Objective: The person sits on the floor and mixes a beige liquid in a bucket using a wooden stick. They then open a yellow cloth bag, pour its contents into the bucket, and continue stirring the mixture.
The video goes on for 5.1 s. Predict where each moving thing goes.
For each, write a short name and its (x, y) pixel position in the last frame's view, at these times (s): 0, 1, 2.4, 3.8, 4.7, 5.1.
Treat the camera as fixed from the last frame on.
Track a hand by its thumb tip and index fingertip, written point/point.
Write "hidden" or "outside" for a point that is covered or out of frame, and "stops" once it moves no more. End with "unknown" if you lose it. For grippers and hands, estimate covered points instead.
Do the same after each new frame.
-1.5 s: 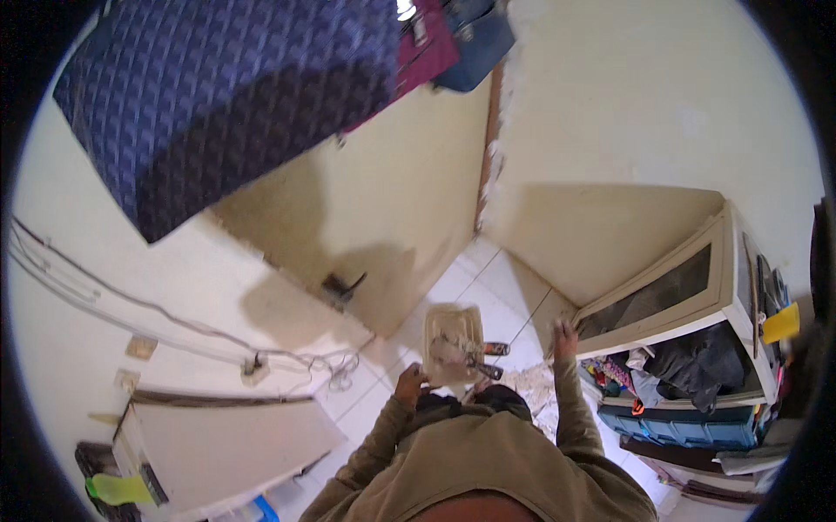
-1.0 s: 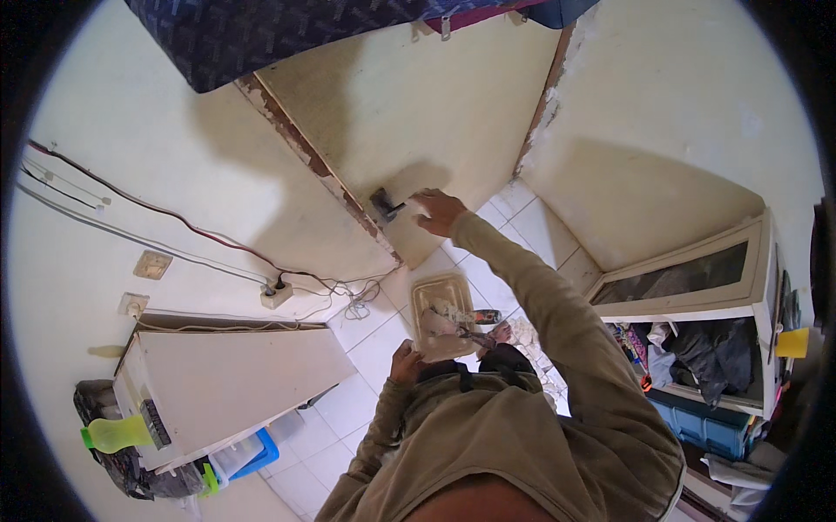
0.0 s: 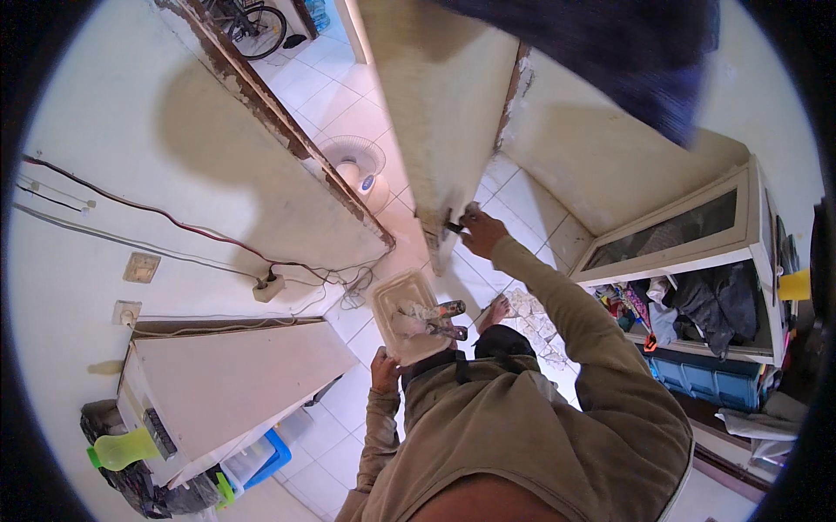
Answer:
cream door with dark handle: (441, 117) (641, 128) (636, 158) hidden hidden hidden
beige plastic tray with putty knives: (411, 317) (421, 257) (430, 51) (449, 16) (530, 24) (560, 44)
left hand: (395, 356)/(395, 350) (400, 293)/(402, 286) (412, 66)/(412, 68) (427, 14)/(430, 18) (511, 15)/(511, 16) (544, 31)/(545, 33)
right hand: (465, 237)/(464, 223) (613, 275)/(606, 269) (513, 194)/(517, 199) (445, 114)/(446, 122) (479, 85)/(477, 89) (491, 86)/(486, 84)

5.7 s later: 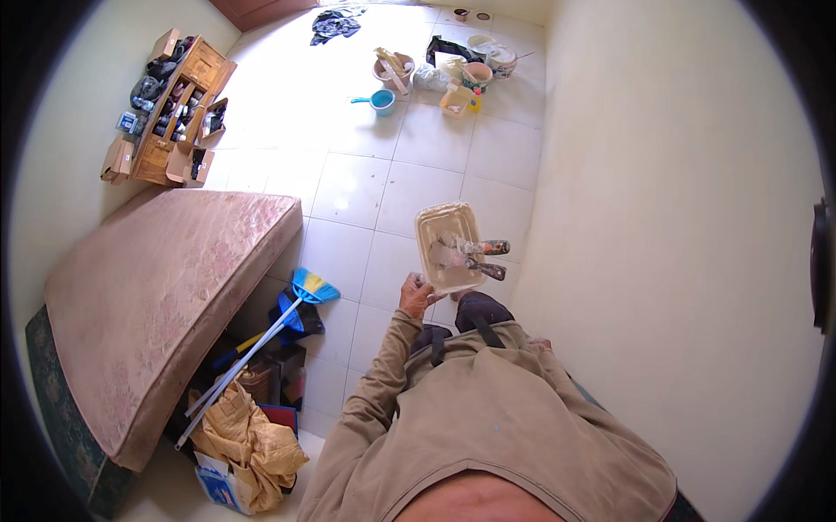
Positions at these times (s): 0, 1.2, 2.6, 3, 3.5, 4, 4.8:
beige plastic tray with putty knives: (451, 248) (486, 105) (489, 121) (492, 131) stops
bottle of yellow liquid with red cap: (474, 102) (474, 102) (474, 102) (474, 102) (474, 102) (474, 102) (495, 100)
left hand: (435, 284)/(430, 277) (464, 143)/(461, 141) (479, 145)/(476, 142) (482, 151)/(480, 149) (473, 154)/(473, 153) (462, 159)/(469, 158) (461, 145)/(463, 142)
right hand: (532, 339)/(531, 343) (513, 213)/(511, 218) (460, 159)/(462, 161) (460, 153)/(459, 158) (471, 120)/(473, 122) (479, 113)/(481, 109) (505, 99)/(508, 97)

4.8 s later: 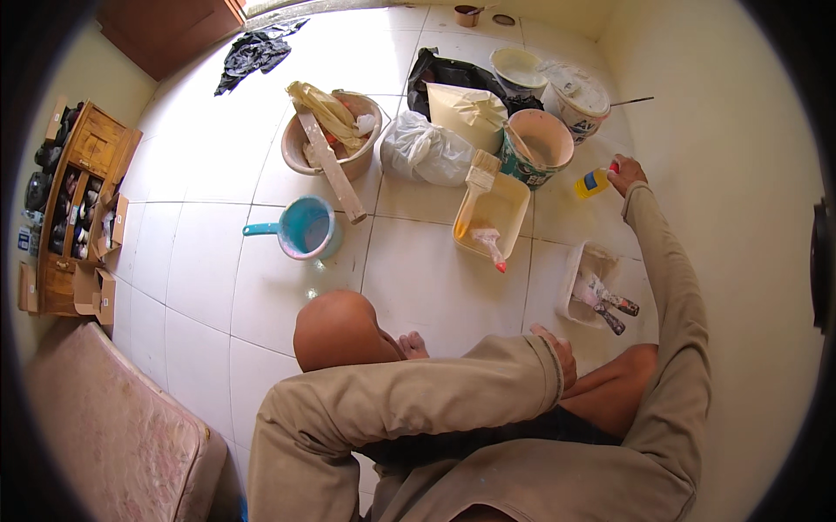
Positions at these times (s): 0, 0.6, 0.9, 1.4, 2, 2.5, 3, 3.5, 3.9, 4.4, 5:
wooden stirring stick: (520, 144) (520, 144) (520, 144) (520, 144) (520, 144) (520, 144) (520, 144) (515, 138) (552, 131) (554, 137) (557, 155)
left hand: (540, 386)/(543, 368) (512, 393)/(535, 363) (506, 396)/(542, 350) (551, 373)/(544, 364) (507, 395)/(538, 364) (523, 383)/(545, 352) (542, 378)/(543, 359) (541, 372)/(554, 352) (537, 364)/(532, 355) (525, 361)/(520, 353) (521, 356)/(519, 348)
right hand: (610, 173)/(615, 167) (608, 172)/(614, 147) (609, 167)/(616, 144) (605, 162)/(615, 142) (605, 160)/(615, 144) (603, 158)/(614, 145) (598, 153)/(606, 141) (511, 145)/(516, 125) (569, 109)/(576, 104) (573, 130)/(576, 126) (581, 152)/(584, 144)

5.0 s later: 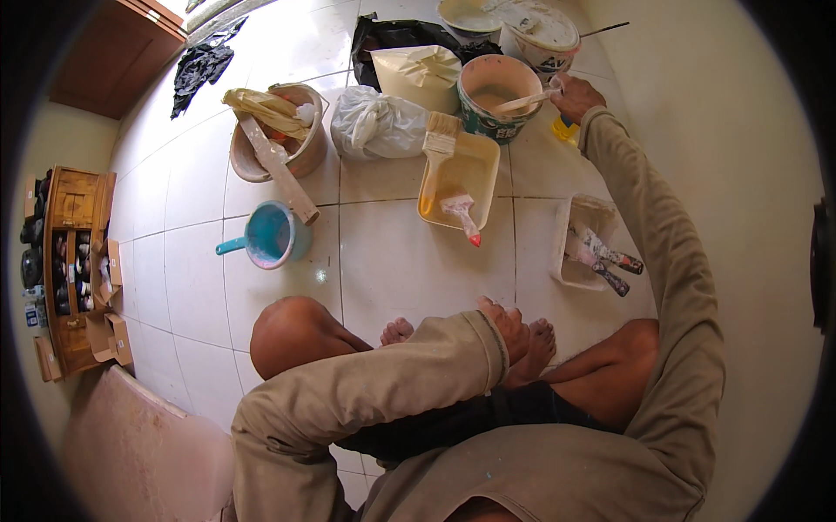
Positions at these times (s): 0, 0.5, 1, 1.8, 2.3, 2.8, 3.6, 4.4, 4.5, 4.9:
green paint bucket with peach interior: (499, 98) (499, 98) (499, 98) (506, 104) (522, 92) (528, 88) (531, 101) (440, 132) (425, 162) (394, 294)
wooden stirring stick: (525, 100) (523, 100) (522, 92) (551, 81) (541, 88) (549, 102) (538, 107) (475, 120) (459, 137) (419, 262)
left hand: (507, 340)/(504, 331) (483, 302)/(487, 292) (481, 238)/(475, 229) (490, 132)/(475, 130) (507, 128)/(494, 124) (509, 121)/(492, 119) (512, 135)/(495, 131) (391, 183)/(383, 170) (359, 197)/(358, 185) (341, 297)/(340, 285)
right hand: (551, 93)/(555, 84) (552, 94)/(555, 88) (537, 88)/(537, 80) (573, 75)/(578, 67) (566, 109)/(561, 87) (571, 116)/(571, 99) (582, 98)/(581, 88) (549, 90)/(540, 84) (533, 78)/(529, 82) (528, 88)/(528, 91)

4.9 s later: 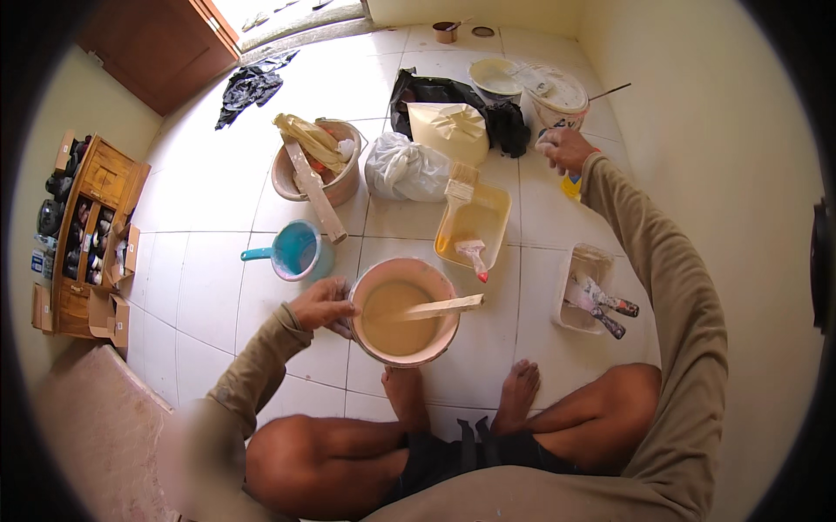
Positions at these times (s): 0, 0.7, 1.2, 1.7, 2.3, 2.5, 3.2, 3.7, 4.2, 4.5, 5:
green paint bucket with peach interior: (404, 312) (414, 318) (408, 310) (411, 308) (410, 305) (409, 304) (450, 271) stops
yellow plastic tray with small red-tipped brush: (473, 224) (472, 226) (492, 223) (492, 223) (493, 222) (503, 220) (539, 208) (542, 219) stops
wide paintbrush with yellow handle: (456, 200) (456, 200) (456, 200) (468, 195) (516, 183) (529, 178) (554, 209) hidden hidden hidden hidden
paint-spattered wooden plank: (315, 191) (315, 191) (315, 191) (315, 191) (315, 191) (315, 191) (315, 191) (315, 191) (315, 191) (309, 182) (299, 183)
crumpled yellow bag: (311, 140) (311, 140) (311, 140) (311, 140) (311, 140) (311, 140) (311, 140) (311, 140) (304, 143) (308, 142) (312, 122)
left hand: (354, 309)/(354, 300) (378, 330)/(378, 322) (370, 330)/(369, 322) (372, 328)/(371, 323) (374, 326)/(371, 322) (375, 327)/(372, 322) (399, 284)/(390, 284) (282, 210)/(279, 204) (306, 245)/(300, 239) (333, 241)/(333, 238) (318, 238)/(330, 238)
right hand: (537, 146)/(537, 149) (500, 202)/(512, 210) (519, 209)/(532, 193) (467, 211)/(475, 218) (518, 217)/(529, 209) (533, 215)/(540, 205) (561, 195)/(563, 183) (445, 169)/(441, 164) (321, 132)/(323, 132) (315, 136)/(320, 135) (317, 114)/(318, 113)

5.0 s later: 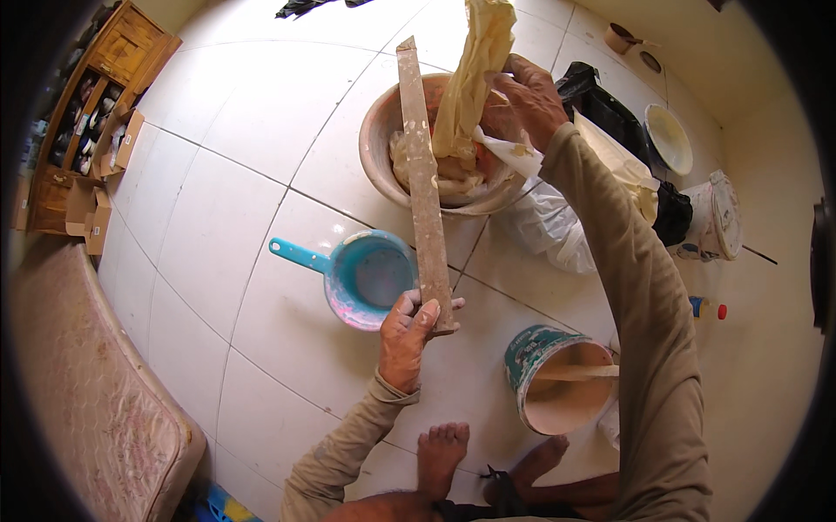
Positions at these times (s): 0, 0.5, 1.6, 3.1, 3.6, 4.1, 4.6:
paint-spattered wooden plank: (425, 183) (426, 183) (485, 271) stops
crumpled yellow bag: (473, 78) (514, 69) (773, 373) (701, 432) (692, 453) (706, 445) (706, 394)
left hand: (434, 303)/(441, 291) (439, 299)/(443, 288) (751, 429)/(753, 353) (704, 425)/(707, 398) (696, 434)/(702, 426) (708, 443)/(711, 418) (715, 412)/(717, 378)
right hand: (491, 73)/(483, 67) (579, 46)/(553, 38) unknown

